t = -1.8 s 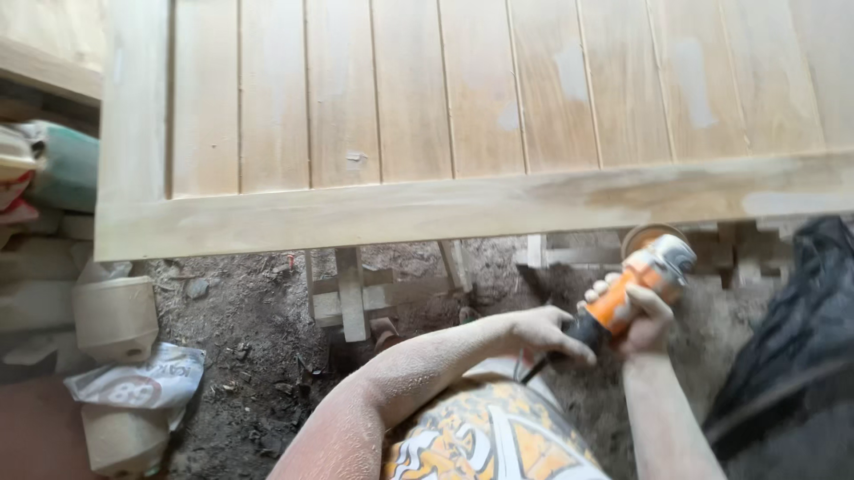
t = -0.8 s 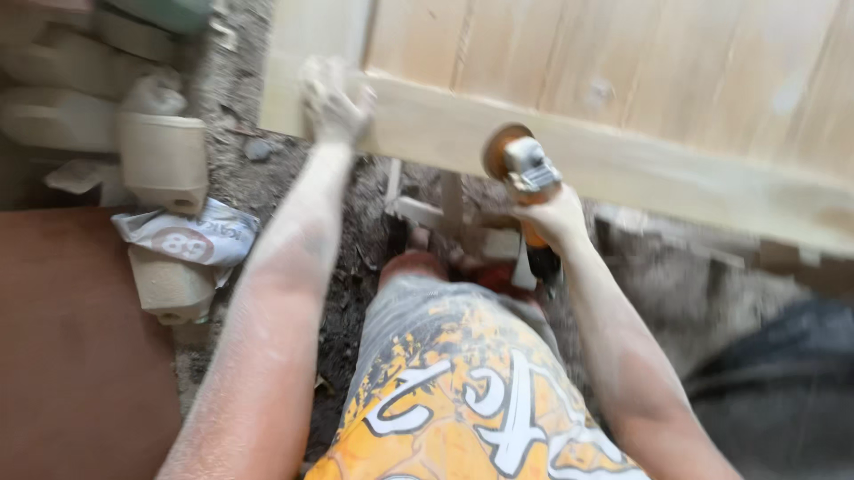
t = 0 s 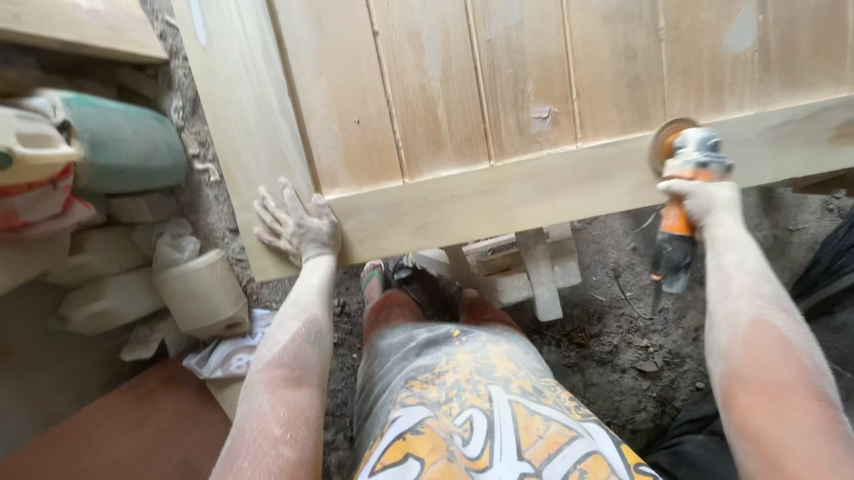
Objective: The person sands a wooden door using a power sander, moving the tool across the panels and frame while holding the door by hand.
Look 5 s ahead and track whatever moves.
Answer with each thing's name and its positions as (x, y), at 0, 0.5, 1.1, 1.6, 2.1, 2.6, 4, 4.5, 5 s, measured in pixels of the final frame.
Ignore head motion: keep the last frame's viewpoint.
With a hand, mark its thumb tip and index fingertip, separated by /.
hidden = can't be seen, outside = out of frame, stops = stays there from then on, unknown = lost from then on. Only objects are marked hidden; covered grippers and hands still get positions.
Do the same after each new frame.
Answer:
orange and black power sander: (685, 195) (468, 225) (430, 247) (609, 236) (435, 258) (565, 254) (522, 232) (470, 223) (592, 208)
left hand: (316, 196)/(279, 180) (291, 187)/(301, 179) (290, 215)/(307, 208) (301, 213)/(312, 200) (319, 188)/(316, 186) (301, 152)/(294, 123) (301, 150)/(296, 120) (299, 156)/(295, 126) (305, 156)/(297, 126)
right hand: (662, 182)/(680, 178) (451, 244)/(476, 234) (409, 267)/(438, 253) (583, 228)/(607, 228) (423, 281)/(450, 264) (541, 257)/(565, 254) (498, 243)/(524, 234) (451, 246)/(478, 231) (566, 216)/(589, 213)

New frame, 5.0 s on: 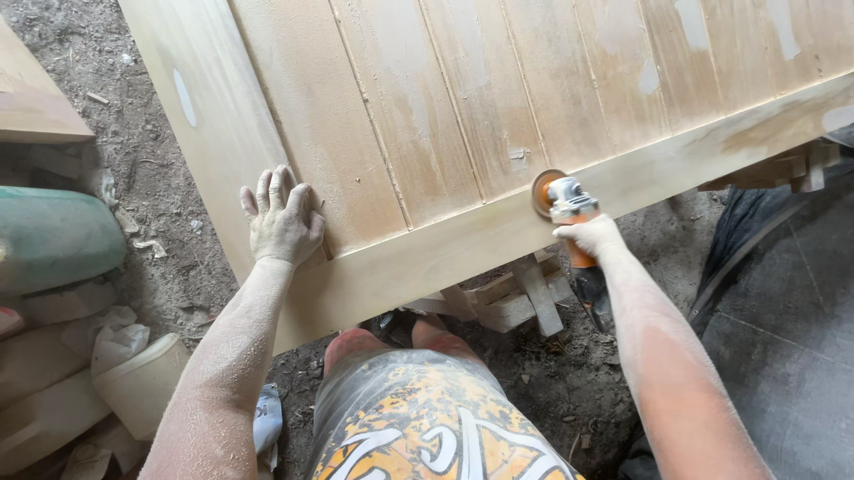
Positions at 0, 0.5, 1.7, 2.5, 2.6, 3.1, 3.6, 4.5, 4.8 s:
orange and black power sander: (576, 225) (550, 239) (492, 255) (579, 237) (549, 248) (404, 302) (514, 282) (451, 276) (381, 307)
left hand: (317, 217)/(306, 189) (311, 216)/(304, 187) (285, 257)/(242, 178) (294, 259)/(249, 178) (294, 259)/(249, 176) (286, 263)/(243, 182) (293, 260)/(248, 179) (275, 250)/(249, 180) (234, 246)/(255, 182)
right hand: (558, 235)/(573, 229) (529, 240)/(543, 229) (478, 274)/(494, 261) (557, 251)/(567, 248) (530, 257)/(543, 250) (398, 330)/(413, 305) (503, 309)/(516, 292) (436, 307)/(453, 281) (378, 334)/(390, 304)

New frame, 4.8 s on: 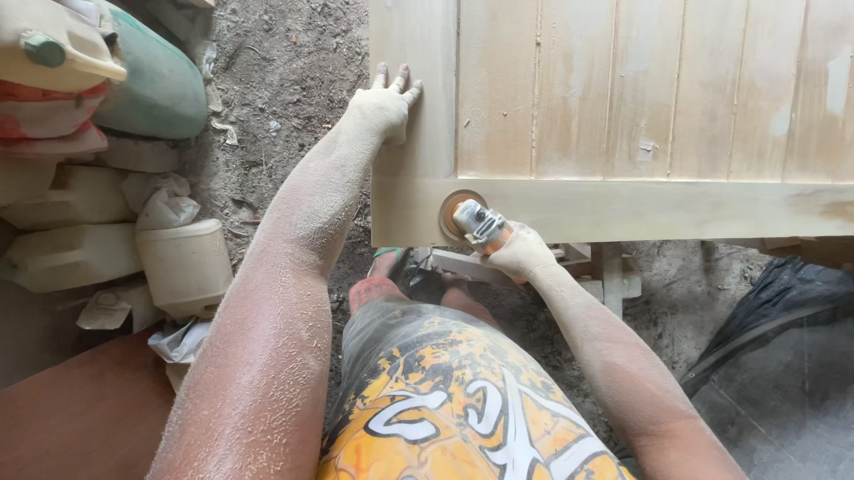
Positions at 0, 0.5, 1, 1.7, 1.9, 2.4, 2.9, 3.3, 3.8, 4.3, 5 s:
orange and black power sander: (488, 235) (598, 250) outside outside outside outside outside outside outside outside (498, 248)
black power cord: (646, 362) (646, 362) (646, 362) (646, 362) (646, 362) (638, 411) outside (724, 256) (469, 191) (402, 192) (408, 155)
left hand: (379, 130)/(417, 79) (389, 123)/(424, 75) (423, 110)/(437, 78) (554, 354)/(575, 334) (616, 399)/(604, 380) (752, 415)/(742, 419) outside outside (465, 340)/(467, 355) (345, 332)/(336, 342) (352, 235)/(354, 254)
right hand: (480, 258)/(494, 237) (577, 255)/(586, 246) outside outside outside outside outside outside outside outside (487, 270)/(501, 256)

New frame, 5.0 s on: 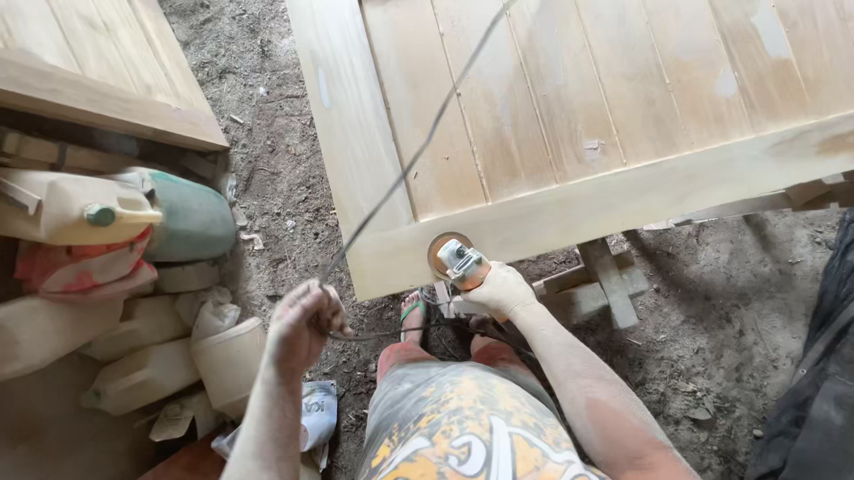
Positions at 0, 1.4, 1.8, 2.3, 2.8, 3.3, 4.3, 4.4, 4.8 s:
orange and black power sander: (470, 273) (401, 269) (534, 247) (677, 207) (657, 214) (480, 255) (749, 195) (777, 184) (770, 191)
black power cord: (374, 213) (328, 240) (292, 231) (337, 194) (359, 236) (330, 217) (428, 222) (430, 216) (445, 245)
left hand: (310, 286)/(316, 302) (248, 320)/(257, 324) (218, 320)/(232, 312) (313, 279)/(332, 282) (341, 308)/(354, 306) (261, 350)/(303, 316) (473, 290)/(484, 302) (490, 277)/(504, 292) (506, 350)/(516, 359)
right hand: (463, 296)/(476, 281) (408, 290)/(422, 277) (517, 261)/(532, 254) (655, 209)/(666, 212) (635, 221)/(650, 217) (477, 274)/(484, 261) (726, 198)/(734, 198) (757, 190)/(761, 184) (745, 194)/(753, 192)

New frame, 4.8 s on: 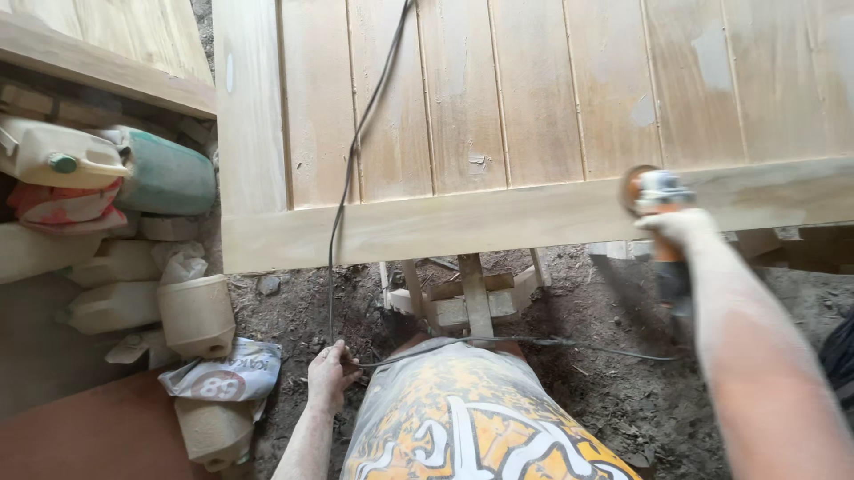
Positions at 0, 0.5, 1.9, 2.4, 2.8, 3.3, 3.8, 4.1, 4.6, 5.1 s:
orange and black power sander: (664, 227) (543, 234) (710, 213) (540, 215) (644, 209) (800, 208) outside outside (820, 223) (742, 235)
black power cord: (335, 233) (330, 229) (496, 157) (378, 184) (390, 198) (504, 195) (594, 177) (595, 179) (579, 192) (484, 231)
left hand: (339, 342)/(346, 352) (362, 317)/(366, 325) (503, 209)/(482, 202) (369, 237)/(361, 238) (385, 239)/(379, 242) (512, 221)/(502, 231) (604, 203)/(594, 211) (607, 200)/(595, 208) (589, 236)/(577, 245) (399, 410)/(401, 409)
right hand: (635, 226)/(653, 225) (532, 254)/(547, 242) (689, 228)/(701, 219) (539, 239)/(544, 218) (625, 226)/(637, 210) (776, 210)/(787, 207) outside outside (803, 238)/(807, 226) (726, 255)/(731, 234)

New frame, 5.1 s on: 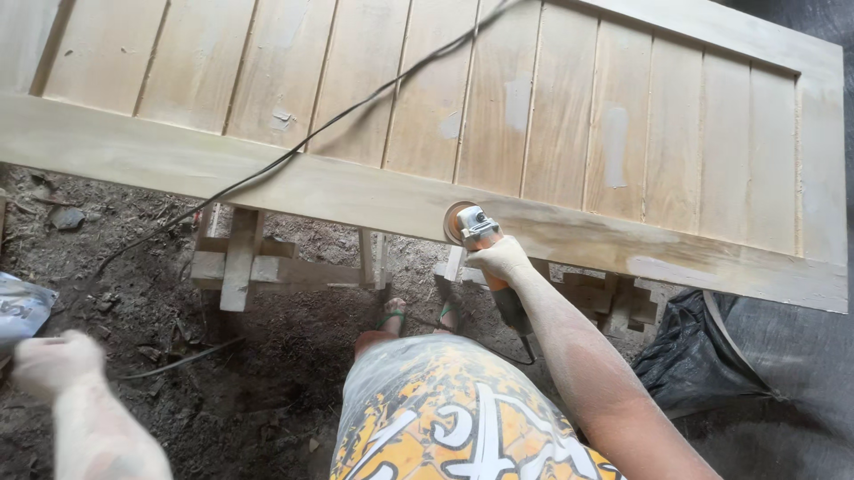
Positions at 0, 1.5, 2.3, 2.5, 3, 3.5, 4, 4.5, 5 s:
orange and black power sander: (487, 251) (642, 283) (517, 265) (563, 277) (722, 306) (732, 296) (582, 266) (562, 264) (708, 289)
black power cord: (254, 175) (269, 183) stops
left hand: (75, 341)/(82, 340) (673, 346)/(630, 297) (537, 317)/(495, 276) (579, 328)/(541, 286) (728, 359)/(701, 303) (731, 348)/(712, 294) (600, 320)/(562, 281) (584, 319)/(542, 289) (711, 346)/(690, 288)
right hand: (468, 263)/(483, 249) (625, 279)/(618, 277) (511, 279)/(497, 275) (558, 288)/(543, 285) (713, 312)/(698, 309) (724, 304)/(706, 300) (576, 276)/(561, 278) (558, 277)/(541, 276) (698, 299)/(681, 295)

